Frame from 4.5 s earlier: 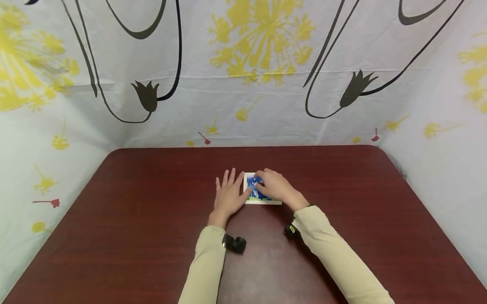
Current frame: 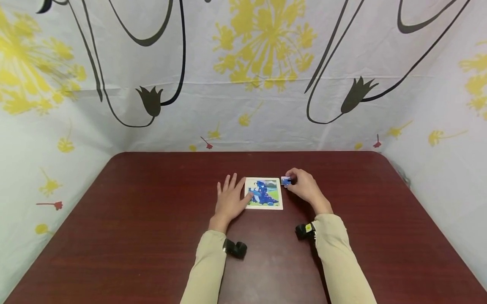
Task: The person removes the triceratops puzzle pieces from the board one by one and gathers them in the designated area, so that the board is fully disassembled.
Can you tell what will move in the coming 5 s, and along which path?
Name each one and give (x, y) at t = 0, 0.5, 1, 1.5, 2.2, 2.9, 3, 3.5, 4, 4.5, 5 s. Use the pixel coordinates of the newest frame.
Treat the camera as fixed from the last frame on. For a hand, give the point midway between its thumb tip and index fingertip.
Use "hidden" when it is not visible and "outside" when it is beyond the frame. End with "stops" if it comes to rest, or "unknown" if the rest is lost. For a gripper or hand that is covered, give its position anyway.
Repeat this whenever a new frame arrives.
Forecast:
right hand: (292, 181) (290, 182) (291, 176) (280, 171) (259, 186) (260, 186) (261, 183) (264, 182) stops

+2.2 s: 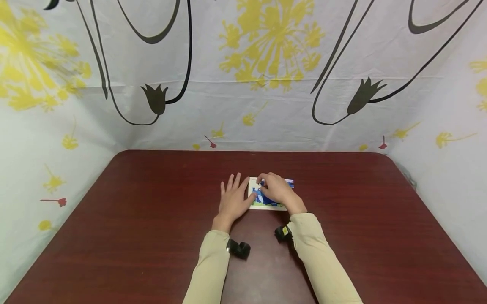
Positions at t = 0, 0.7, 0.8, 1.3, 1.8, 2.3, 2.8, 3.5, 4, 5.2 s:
blue puzzle piece with white edge: (263, 183) (265, 183) (265, 183) (267, 183) (266, 183) (267, 183) (267, 183) (275, 176) (304, 176) (300, 184)
right hand: (263, 186) (264, 186) (265, 184) (268, 183) (268, 183) (270, 183) (271, 183) (280, 175) (311, 177) (302, 178)

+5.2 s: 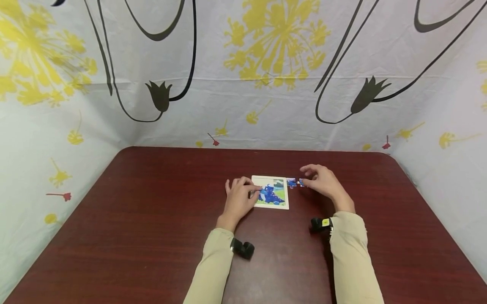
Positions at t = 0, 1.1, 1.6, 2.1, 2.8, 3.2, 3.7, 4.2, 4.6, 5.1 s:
gray-green mountain corner puzzle piece: (279, 183) (279, 184) (280, 182) (282, 180) (307, 172) (318, 180) stops
right hand: (305, 177) (279, 189) (279, 187) (284, 181) (315, 173) (325, 180) (325, 182) (325, 179) (307, 171) (267, 191)

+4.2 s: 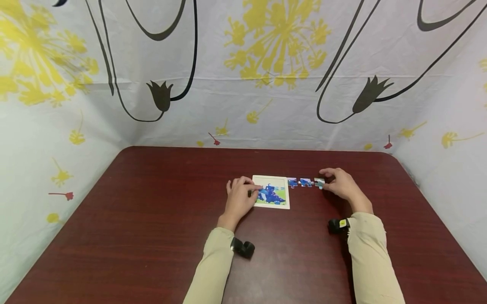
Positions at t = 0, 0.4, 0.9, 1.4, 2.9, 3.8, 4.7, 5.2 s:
light blue puzzle piece: (263, 191) (263, 191) (263, 191) (262, 191) (261, 191) (260, 189) (290, 182) (295, 191)
right hand: (326, 179) (308, 171) (268, 191) (267, 191) (267, 191) (266, 187) (299, 180) (305, 189)

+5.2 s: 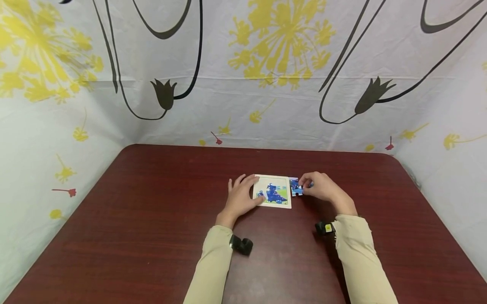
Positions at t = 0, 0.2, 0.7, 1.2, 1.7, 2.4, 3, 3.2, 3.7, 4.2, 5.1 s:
dark blue puzzle piece: (272, 190) (272, 190) (272, 190) (272, 190) (272, 190) (272, 190) (272, 190) (272, 191) (273, 189) (273, 188) (292, 181)
right hand: (307, 188) (306, 190) (306, 190) (306, 192) (306, 191) (285, 190) (279, 191) (279, 191) (280, 191) (279, 190) (299, 182)

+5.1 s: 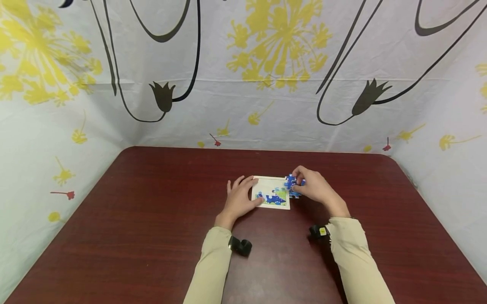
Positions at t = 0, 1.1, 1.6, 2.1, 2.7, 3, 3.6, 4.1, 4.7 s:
dark blue puzzle piece: (291, 182) (309, 195) (309, 195) (307, 194) hidden hidden hidden hidden hidden
right hand: (297, 183) (317, 194) (316, 195) (315, 193) (293, 194) (287, 193) (287, 192) (286, 193) (295, 188)

